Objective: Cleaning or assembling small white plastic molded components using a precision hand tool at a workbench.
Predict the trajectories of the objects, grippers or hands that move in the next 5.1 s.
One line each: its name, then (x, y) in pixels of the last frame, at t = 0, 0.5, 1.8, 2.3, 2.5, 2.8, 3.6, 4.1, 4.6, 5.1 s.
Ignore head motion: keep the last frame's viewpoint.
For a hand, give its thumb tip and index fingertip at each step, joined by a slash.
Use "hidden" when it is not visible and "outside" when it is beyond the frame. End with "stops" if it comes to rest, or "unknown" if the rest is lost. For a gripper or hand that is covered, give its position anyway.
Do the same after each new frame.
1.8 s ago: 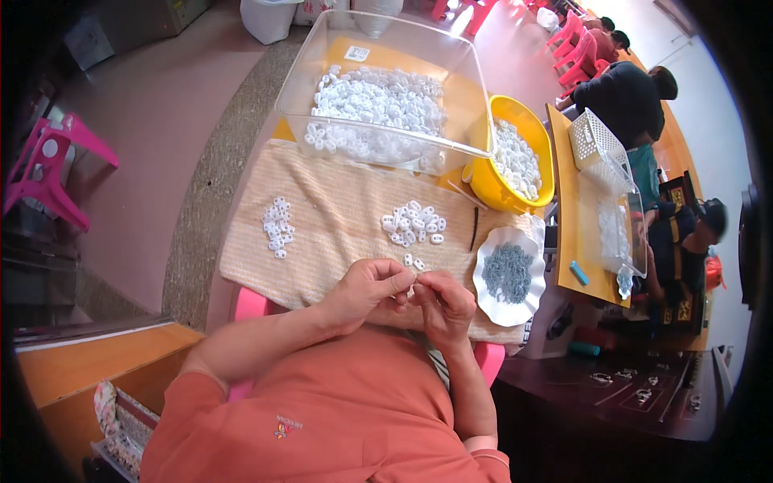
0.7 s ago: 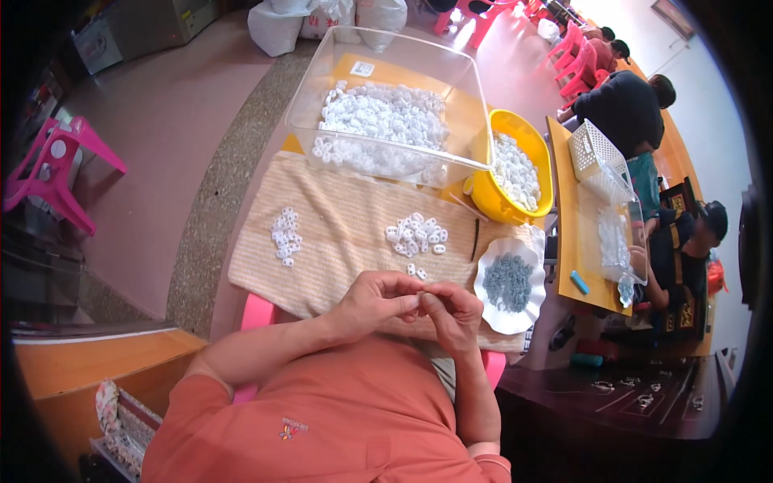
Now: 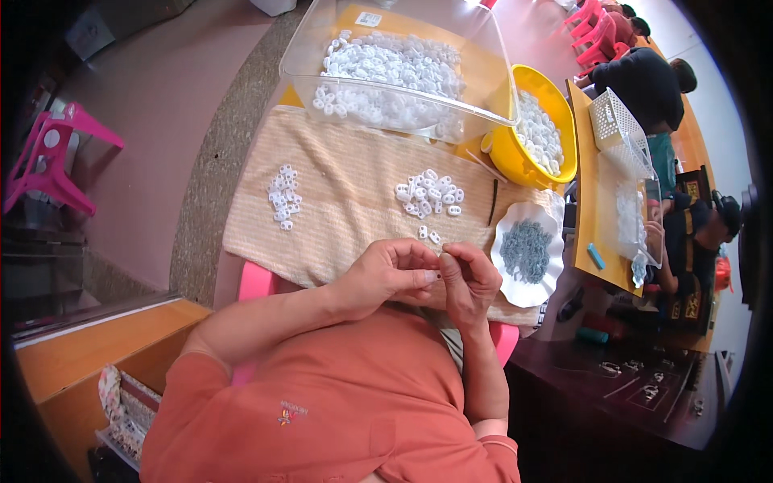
left hand: (429, 273)/(437, 265) (429, 271)/(437, 262) (424, 257)/(430, 250) (423, 257)/(429, 251) (423, 257)/(429, 251) (423, 258)/(430, 252) stops
right hand: (442, 258)/(445, 252) (443, 258)/(445, 250) (440, 261)/(437, 258) (440, 261)/(437, 258) (440, 262)/(437, 259) (441, 261)/(438, 258) (437, 264)/(433, 261) stops

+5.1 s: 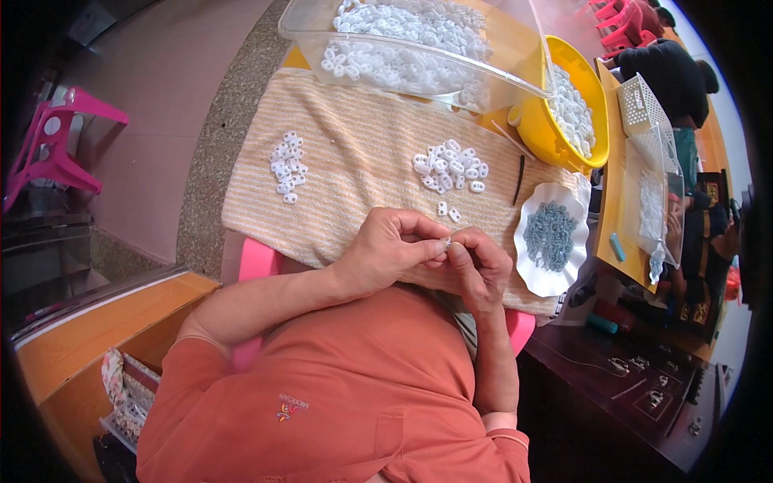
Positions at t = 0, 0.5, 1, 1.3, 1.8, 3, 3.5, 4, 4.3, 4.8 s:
small white plastic insert: (446, 243) (448, 241) (449, 242) (450, 242) (447, 241) (449, 238) (446, 241) (448, 239) (447, 238) (426, 185)
left hand: (442, 244)/(449, 236) (443, 242)/(450, 233) (444, 242)/(451, 233) (445, 242)/(453, 235) (444, 242)/(451, 235) (443, 239)/(450, 231) (443, 242)/(450, 233) (442, 241)/(449, 234) (444, 242)/(449, 235) (417, 189)/(422, 178)
right hand: (452, 249)/(449, 244) (459, 240)/(454, 237) (460, 239)/(453, 238) (461, 239)/(454, 240) (460, 236)/(450, 240) (461, 236)/(451, 233) (458, 236)/(448, 237) (460, 235)/(453, 231) (460, 235)/(453, 232) (465, 236)/(468, 227)

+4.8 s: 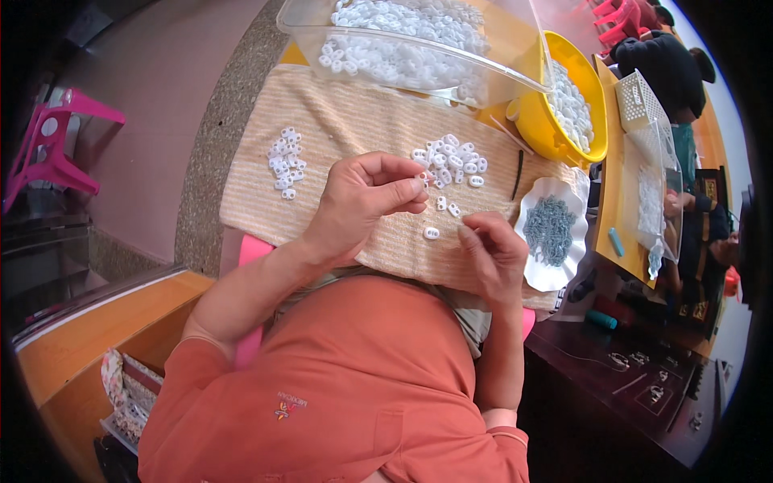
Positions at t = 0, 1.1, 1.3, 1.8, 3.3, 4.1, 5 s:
small white plastic insert: (425, 180) (443, 221) (443, 224) (444, 227) (446, 233) (450, 245) hidden
white oval plastic shell: (431, 233) (453, 225) (450, 226) (452, 229) (454, 234) (457, 246) (453, 248)
left hand: (415, 183)/(421, 173) (436, 223)/(443, 215) (437, 226)/(444, 216) (436, 229)/(442, 218) (441, 235)/(446, 228) (445, 243)/(447, 237) (448, 248)/(444, 248)
right hand: (464, 231)/(467, 221) (455, 230)/(455, 213) (451, 233)/(452, 213) (452, 237)/(453, 214) (451, 245)/(455, 221) (451, 256)/(455, 231) (446, 260)/(450, 234)

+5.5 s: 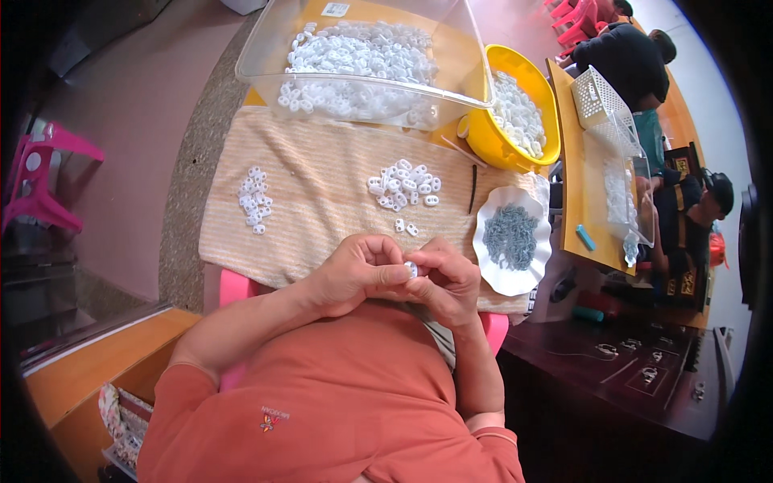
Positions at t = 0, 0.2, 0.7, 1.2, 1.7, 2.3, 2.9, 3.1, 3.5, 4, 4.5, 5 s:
white oval plastic shell: (411, 269) (412, 270) (496, 208) (564, 181) (560, 174) (566, 173) (570, 176) (571, 175) hidden hidden hidden hidden
small white plastic insert: (412, 229) (412, 229) (412, 229) (412, 229) (412, 229) (412, 229) (412, 229) (412, 229) (412, 229) (410, 226) (403, 242) (405, 257)
left hand: (404, 268)/(401, 267) (406, 270)/(402, 270) (402, 255)/(403, 256) (401, 254)/(403, 254) (403, 254)/(402, 256) (398, 249)/(397, 248) (395, 241)/(393, 241) (392, 241)/(391, 241) (386, 224)/(385, 224) (376, 213)/(375, 210) (396, 243)/(399, 236) (398, 246)/(399, 250)
right hand: (405, 278)/(407, 254) (406, 279)/(408, 257) (491, 216)/(499, 198) (558, 191)/(571, 172) (555, 185)/(569, 165) (559, 182)/(572, 165) (560, 182)/(577, 168) (564, 179)/(578, 167) (543, 154)/(552, 142) (420, 235)/(421, 227) (406, 249)/(410, 238) (439, 270)/(449, 261)

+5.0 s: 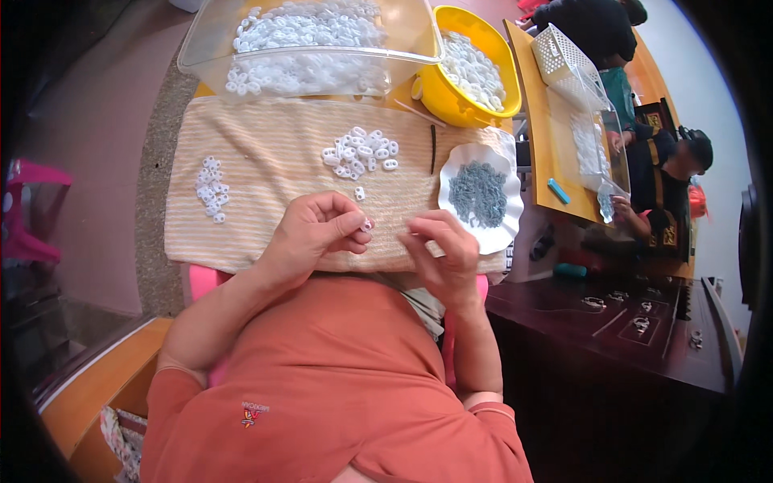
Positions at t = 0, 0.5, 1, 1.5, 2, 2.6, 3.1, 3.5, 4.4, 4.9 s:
tiny metal spring: hidden hidden hidden hidden (400, 222) (381, 228) hidden hidden (378, 223) hidden
left hand: (359, 214)/(361, 219) (361, 222)/(363, 216) (361, 220)/(363, 214) (360, 222)/(364, 217) (368, 227)/(372, 221) (371, 232)/(373, 228) stops
right hand: (406, 235)/(415, 225) (481, 226)/(483, 215) (481, 224)/(479, 214) (487, 220)/(485, 213) (407, 224)/(403, 220) (382, 233)/(381, 229) stops

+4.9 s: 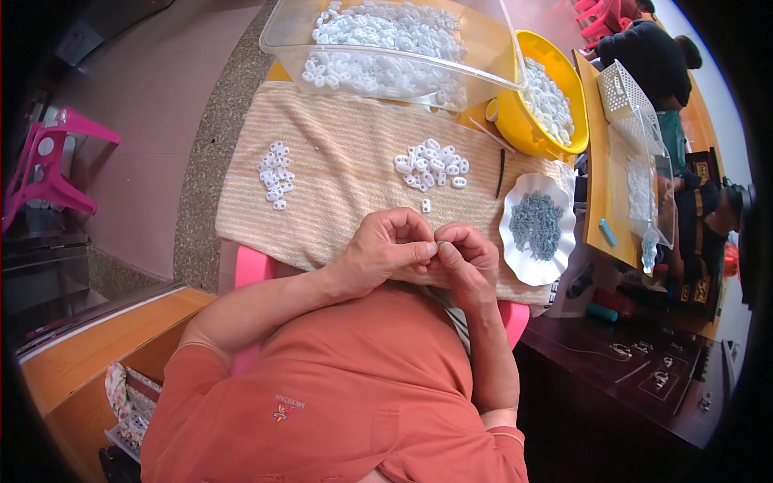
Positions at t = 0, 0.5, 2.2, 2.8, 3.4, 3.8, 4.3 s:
right hand: (443, 244)/(440, 240) (465, 223)/(464, 216) (450, 242)/(446, 239) (445, 242)/(440, 240) (445, 242)/(439, 244) (443, 240)/(436, 242) (441, 242)/(435, 239)

